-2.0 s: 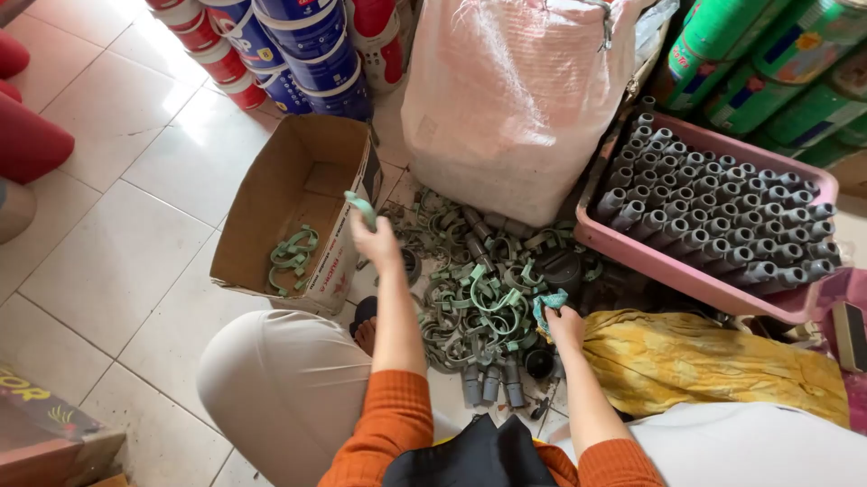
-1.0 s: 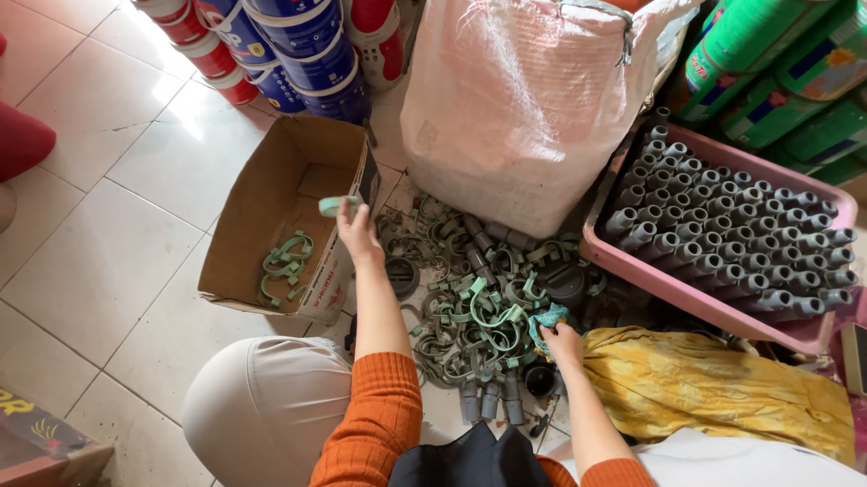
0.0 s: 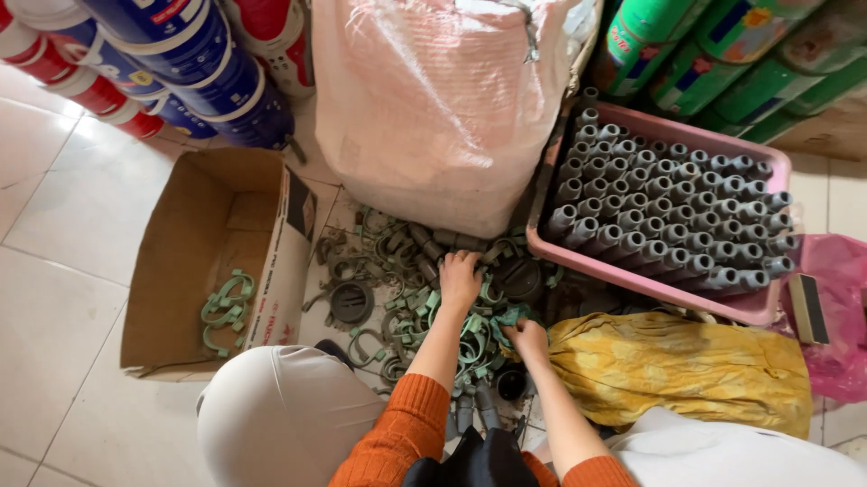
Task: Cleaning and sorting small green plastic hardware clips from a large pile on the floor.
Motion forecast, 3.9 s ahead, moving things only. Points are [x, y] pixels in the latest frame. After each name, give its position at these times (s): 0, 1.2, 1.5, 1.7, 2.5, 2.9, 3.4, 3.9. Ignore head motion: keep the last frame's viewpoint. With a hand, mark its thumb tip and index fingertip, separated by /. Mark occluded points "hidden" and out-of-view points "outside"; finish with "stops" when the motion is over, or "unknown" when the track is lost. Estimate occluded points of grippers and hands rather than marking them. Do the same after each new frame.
green plastic pipe clip: hidden hidden hidden [467, 268] [523, 293] [502, 306] [509, 313] [503, 320]
yellow cloth with teal end: [664, 368] [675, 370] [665, 367] [668, 363] [671, 373] [669, 383] [661, 372] [672, 389]
left hand: [477, 273]/[478, 257] [478, 245]/[481, 245] [467, 267]/[464, 259] [469, 281]/[466, 274] [511, 297]/[504, 291] [502, 317]/[495, 298] [516, 352]/[512, 333] [511, 354]/[510, 335]
right hand: [502, 329]/[515, 339] [503, 325]/[513, 336] [563, 293]/[572, 294] [548, 287]/[559, 284] [550, 307]/[547, 294] [549, 306]/[555, 296] [523, 294]/[533, 285] [505, 309]/[510, 293]

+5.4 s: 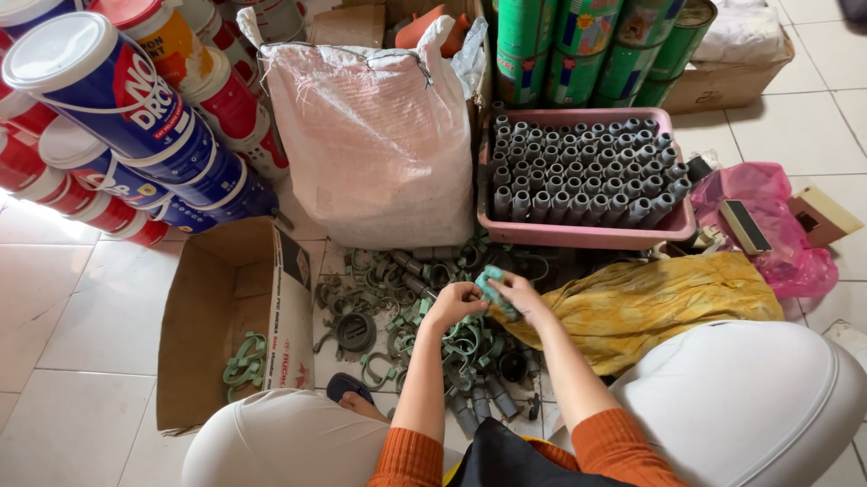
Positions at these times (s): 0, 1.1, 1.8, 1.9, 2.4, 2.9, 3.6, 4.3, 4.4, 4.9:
green plastic pipe clip: [482, 289] [481, 293] [481, 283] [481, 285] [479, 284] [482, 291] [479, 292] [469, 279] stops
left hand: [489, 308]/[482, 301] [481, 309]/[479, 299] [474, 293]/[473, 290] [476, 297]/[474, 293] [465, 289]/[468, 289] [488, 310]/[480, 293] [480, 309]/[476, 292] [481, 303]/[474, 294] [482, 300]/[475, 291] [480, 284]/[473, 267]
right hand: [481, 282]/[483, 275] [490, 295]/[483, 281] [510, 266]/[498, 263] [498, 267]/[500, 257] [482, 287]/[486, 272] [483, 296]/[482, 271] [489, 281]/[494, 271] [497, 274]/[498, 265] [512, 269]/[516, 257] [493, 270]/[489, 280]

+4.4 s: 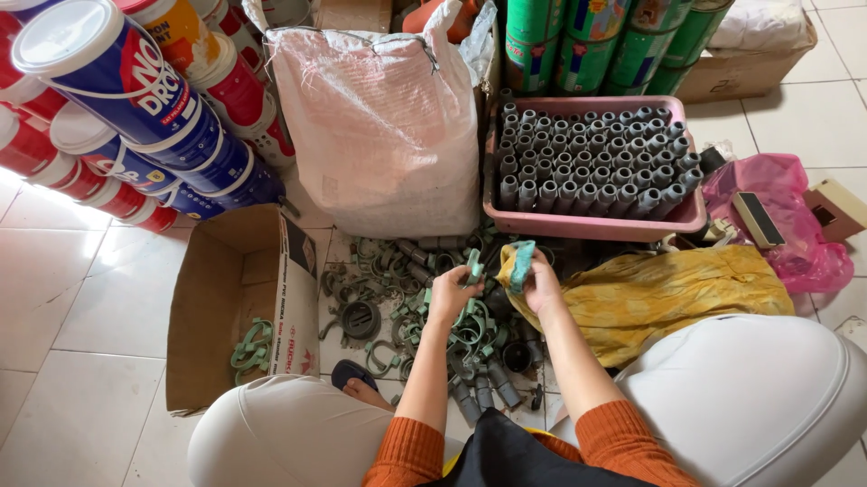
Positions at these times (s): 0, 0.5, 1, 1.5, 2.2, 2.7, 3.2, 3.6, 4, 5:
green plastic pipe clip: [473, 266] [474, 265] [500, 273] [499, 275] [507, 272] [508, 273] [493, 275] [475, 274] [470, 266] [482, 283]
left hand: [487, 289]/[480, 280] [485, 273]/[479, 256] [494, 280]/[488, 272] [492, 292]/[483, 270] [510, 292]/[493, 288] [507, 281]/[500, 276] [500, 275]/[490, 277] [454, 272]/[466, 280] [481, 282]/[475, 276] [467, 273]/[456, 278]
right hand: [518, 259]/[522, 247] [499, 259]/[494, 270] [512, 264]/[520, 251] [485, 279]/[488, 267] [512, 266]/[512, 258] [502, 279]/[505, 272] [522, 283]/[515, 286] [489, 268]/[480, 273] [490, 275]/[502, 258] [499, 273]/[504, 258]

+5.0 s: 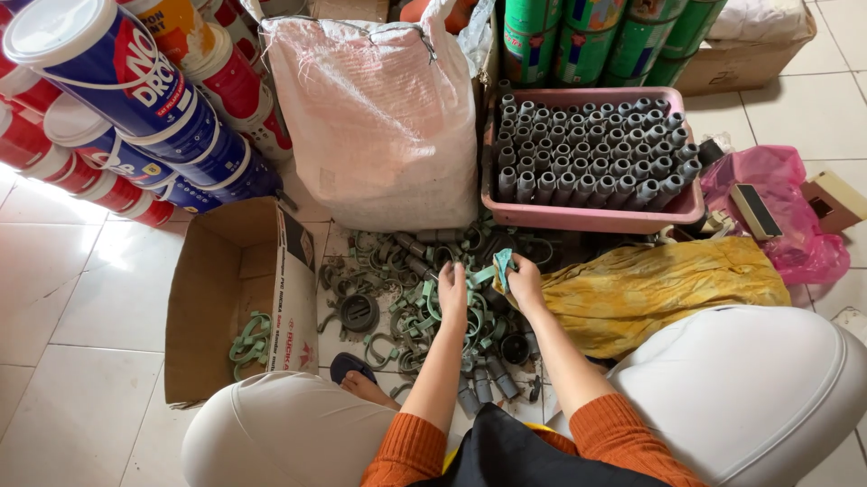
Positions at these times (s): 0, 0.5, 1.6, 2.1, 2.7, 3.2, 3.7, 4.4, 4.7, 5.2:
left hand: [467, 266]/[456, 271] [475, 270]/[471, 276] [482, 282]/[483, 292] [475, 270]/[479, 276] [477, 270]/[482, 280] [475, 268]/[481, 278] [493, 290]/[490, 285] [490, 284]/[491, 278] [488, 287]/[489, 281] [505, 292]/[505, 285]
right hand: [499, 266]/[505, 252] [482, 278]/[479, 267] [499, 269]/[496, 265] [500, 269]/[496, 261] [512, 264]/[506, 261] [500, 266]/[496, 264] [506, 270]/[501, 270] [507, 266]/[504, 259] [506, 264]/[501, 262] [481, 279]/[486, 264]

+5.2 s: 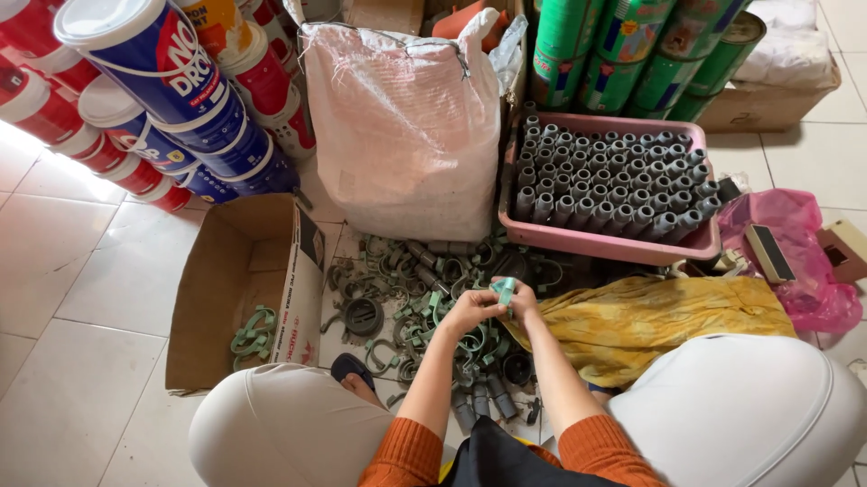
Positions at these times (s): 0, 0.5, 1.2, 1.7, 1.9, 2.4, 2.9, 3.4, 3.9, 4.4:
green plastic pipe clip: [501, 292] [472, 289] [448, 299] [254, 286] stops
green plastic pipe clip: hidden hidden hidden hidden hidden hidden hidden [472, 251] [484, 273] [503, 280]
yellow cloth with teal end: [650, 321] [645, 324] [646, 326] [654, 317] [651, 318] [651, 311] [643, 306] [627, 304] [633, 313] [638, 316]
left hand: [509, 310]/[510, 303] [446, 284]/[446, 286] [462, 300]/[457, 298] [323, 272]/[309, 299] [373, 261]/[353, 273] [473, 257]/[470, 248] [492, 261]/[489, 257] [477, 264]/[473, 258] [480, 283]/[479, 281] [497, 301]/[498, 298]
right hand: [486, 294]/[492, 280] [498, 306]/[497, 301] [515, 306]/[514, 299] [528, 313]/[531, 305] [536, 305]/[543, 300] [550, 272]/[559, 279] [530, 269]/[543, 269] [513, 266]/[518, 249] [487, 272]/[481, 265] [506, 273]/[501, 274]

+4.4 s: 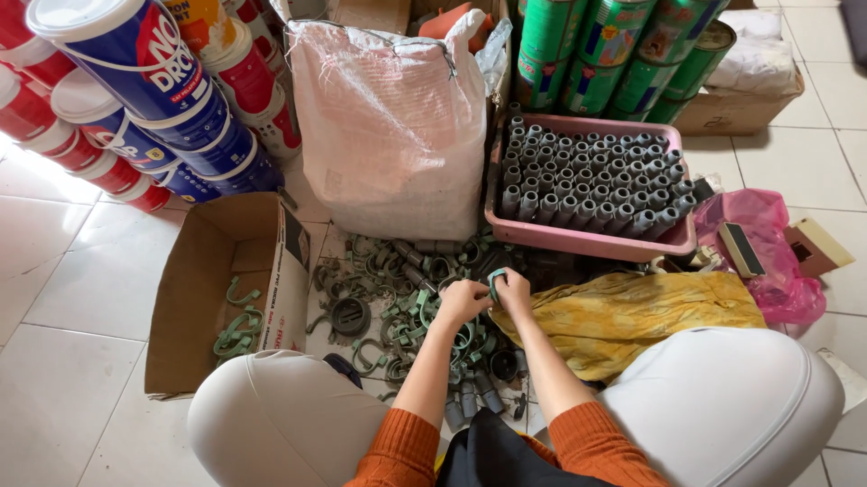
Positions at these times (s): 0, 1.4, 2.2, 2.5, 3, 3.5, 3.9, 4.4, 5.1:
green plastic pipe clip: [494, 281] [496, 279] [494, 283] [474, 282] [471, 283] [477, 290] [484, 288] [482, 290] [479, 296]
left hand: [489, 302]/[490, 300] [487, 289]/[487, 283] [500, 299]/[495, 274] [481, 290]/[478, 274] [463, 276]/[454, 283] [473, 277]/[463, 287] [490, 294]/[477, 289] [482, 298]/[474, 283] [479, 300]/[476, 285]
right hand: [498, 275]/[492, 275] [504, 266]/[499, 267] [498, 291]/[486, 277] [560, 262]/[556, 263] [490, 277]/[490, 264] [479, 285]/[475, 280] [498, 283]/[493, 279] [482, 285]/[482, 282] [483, 299]/[481, 295]

